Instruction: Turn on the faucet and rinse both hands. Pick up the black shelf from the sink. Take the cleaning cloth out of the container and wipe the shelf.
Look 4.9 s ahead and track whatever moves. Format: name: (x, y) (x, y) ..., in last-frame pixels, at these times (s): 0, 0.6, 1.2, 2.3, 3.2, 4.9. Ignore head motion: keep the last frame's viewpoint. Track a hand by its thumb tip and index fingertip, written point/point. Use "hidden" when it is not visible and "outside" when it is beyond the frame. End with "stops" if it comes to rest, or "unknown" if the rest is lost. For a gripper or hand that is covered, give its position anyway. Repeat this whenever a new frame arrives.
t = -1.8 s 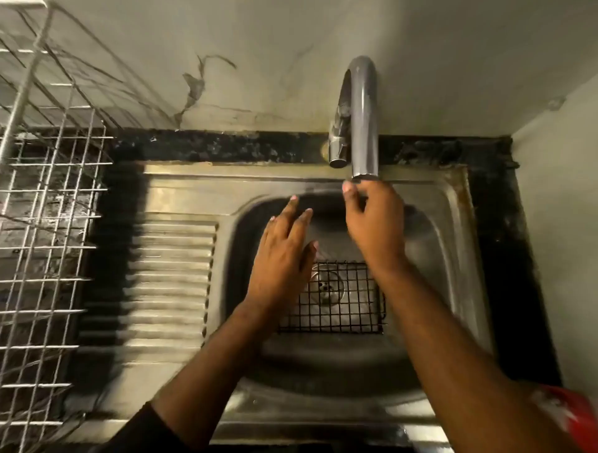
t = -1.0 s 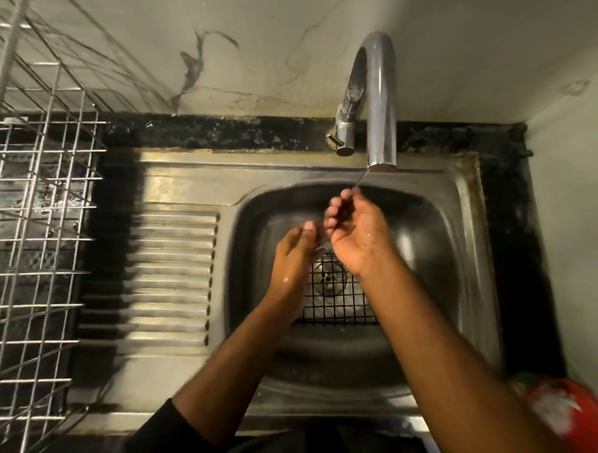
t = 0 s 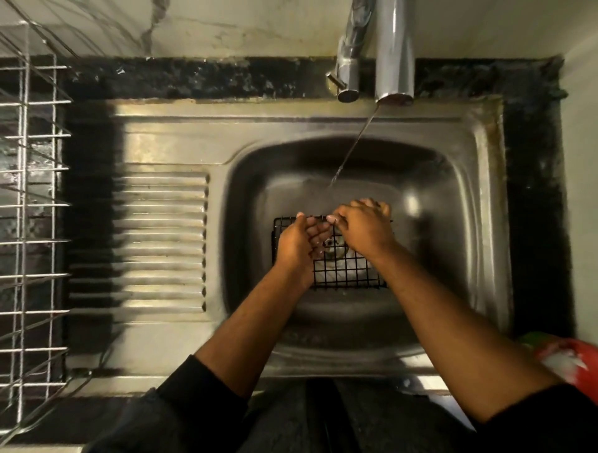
black wire shelf basket: (333, 252) (350, 247) (390, 232) (311, 383) outside outside
pale green cleaning cloth: hidden hidden (552, 351) (552, 351) (542, 344) (570, 356)
left hand: (302, 217)/(323, 222) (281, 199)/(290, 207) (356, 208)/(336, 171) (260, 234)/(281, 284) (516, 361)/(501, 399) (480, 363)/(469, 395)
right hand: (332, 216)/(335, 214) (355, 204)/(367, 214) (416, 205)/(415, 209) (397, 216)/(389, 213) (549, 384)/(583, 364) (588, 399)/outside

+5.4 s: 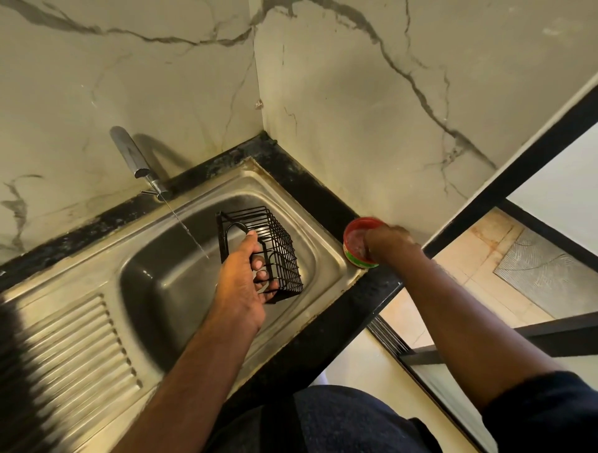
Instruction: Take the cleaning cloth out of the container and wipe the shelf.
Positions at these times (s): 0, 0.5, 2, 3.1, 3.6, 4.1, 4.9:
black wire shelf basket: (263, 252) (258, 249) (254, 251) (201, 285) (201, 264) (188, 269) (164, 265)
pale green cleaning cloth: (367, 230) (367, 228) (302, 212) (209, 243) (198, 227) (181, 235) (144, 252)
left hand: (257, 232)/(265, 249) (253, 229)/(261, 246) (229, 239)/(241, 250) (116, 280)/(138, 301) (107, 273)/(114, 281) (129, 255)/(115, 275) (96, 257)/(83, 282)
right hand: (365, 240)/(370, 236) (370, 233)/(361, 223) (309, 201)/(298, 193) (188, 238)/(201, 246) (182, 219)/(191, 220) (154, 224)/(167, 222) (177, 250)/(142, 243)

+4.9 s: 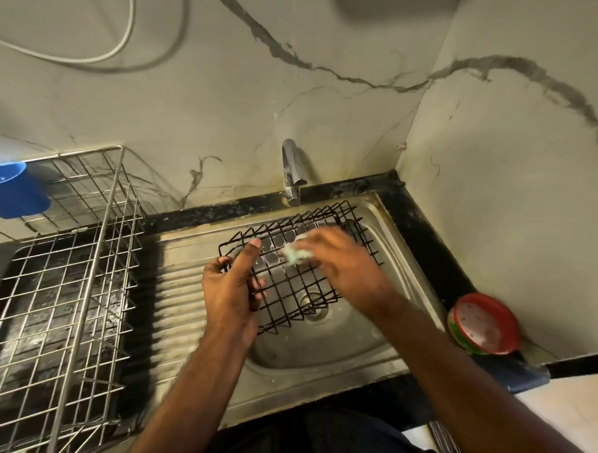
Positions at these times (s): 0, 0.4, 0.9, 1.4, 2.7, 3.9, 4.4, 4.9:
black wire shelf basket: (297, 266) (299, 266) (301, 262) (308, 255) (316, 266) (313, 260) (316, 269) (304, 262)
pale green cleaning cloth: (297, 252) (329, 231) (345, 217) (277, 290) (289, 284) (340, 226) (307, 233) (370, 228)
left hand: (258, 241)/(236, 254) (259, 246)/(248, 254) (252, 258)/(249, 266) (259, 252)/(269, 260) (257, 259)/(263, 264) (302, 282)/(271, 254) (303, 284)/(273, 256) (284, 279)/(253, 257)
right hand: (315, 259)/(292, 243) (333, 249)/(313, 235) (374, 228)/(349, 218) (292, 306)/(262, 294) (315, 303)/(277, 287) (360, 230)/(340, 217) (307, 248)/(280, 228) (392, 231)/(367, 217)

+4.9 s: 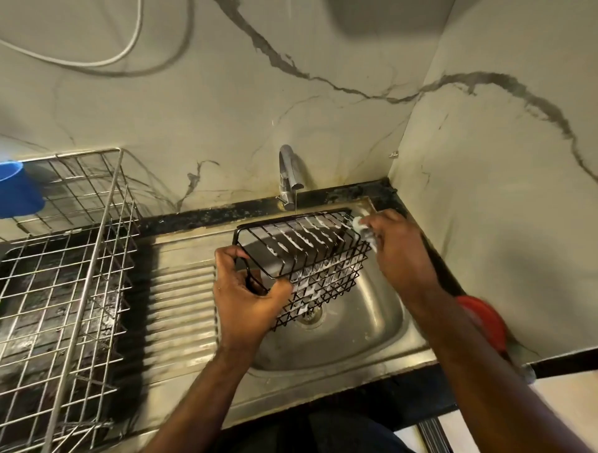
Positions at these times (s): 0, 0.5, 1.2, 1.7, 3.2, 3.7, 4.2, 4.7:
black wire shelf basket: (302, 262) (297, 273) (304, 294) (311, 263) (320, 257) (307, 255) (312, 251) (294, 250)
pale green cleaning cloth: (364, 231) (339, 254) (349, 248) (356, 225) (270, 249) (282, 249) (265, 241) (337, 234)
left hand: (282, 278)/(252, 256) (270, 265)/(246, 255) (238, 267)/(249, 280) (260, 249)/(260, 236) (250, 242)/(262, 253) (257, 246)/(255, 242) (260, 244)/(262, 239) (246, 255)/(238, 244)
right hand: (385, 233)/(362, 220) (350, 237)/(332, 222) (360, 245)/(352, 244) (371, 222)/(370, 221) (274, 254)/(265, 246) (289, 258)/(283, 242) (280, 256)/(263, 240) (352, 230)/(344, 222)

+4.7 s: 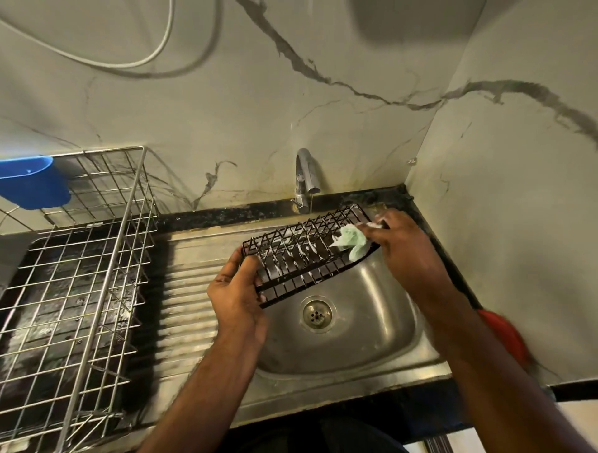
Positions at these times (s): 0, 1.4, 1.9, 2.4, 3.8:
black wire shelf basket: (308, 254) (309, 256) (320, 268) (342, 274) (297, 259)
pale green cleaning cloth: (352, 240) (367, 221) (378, 200) (310, 241) (347, 234)
left hand: (261, 257)/(254, 245) (241, 251)/(246, 252) (208, 255)/(241, 259) (280, 251)/(313, 262) (257, 244)/(279, 225)
right hand: (369, 237)/(360, 229) (393, 226)/(373, 205) (378, 212)/(368, 201) (320, 243)/(313, 233) (364, 248)/(347, 223)

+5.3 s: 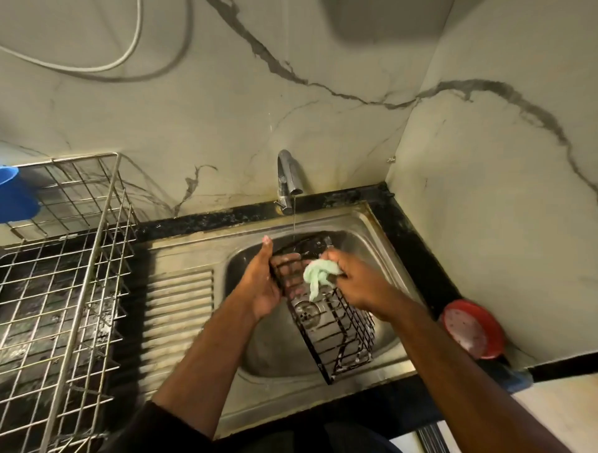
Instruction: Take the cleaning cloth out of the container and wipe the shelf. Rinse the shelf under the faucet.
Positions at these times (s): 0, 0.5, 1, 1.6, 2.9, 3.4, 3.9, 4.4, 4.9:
black wire shelf basket: (325, 308) (315, 281) (339, 272) (338, 270) (356, 281) (431, 288) (412, 295) (317, 285) (274, 265)
pale green cleaning cloth: (320, 276) (376, 251) (369, 239) (386, 221) (394, 242) (488, 299) (481, 316) (474, 331) (474, 331)
left hand: (270, 238)/(302, 259) (325, 253)/(334, 266) (335, 254)/(342, 272) (332, 249)/(340, 269) (339, 258)/(350, 283) (427, 261)/(431, 287) (402, 265)/(411, 288) (306, 254)/(316, 272) (260, 251)/(271, 266)
right hand: (329, 276)/(317, 267) (383, 258)/(376, 236) (376, 251)/(361, 230) (391, 225)/(380, 208) (398, 250)/(389, 234) (493, 304)/(492, 288) (440, 298)/(437, 285) (367, 230)/(344, 240) (295, 210)/(285, 213)

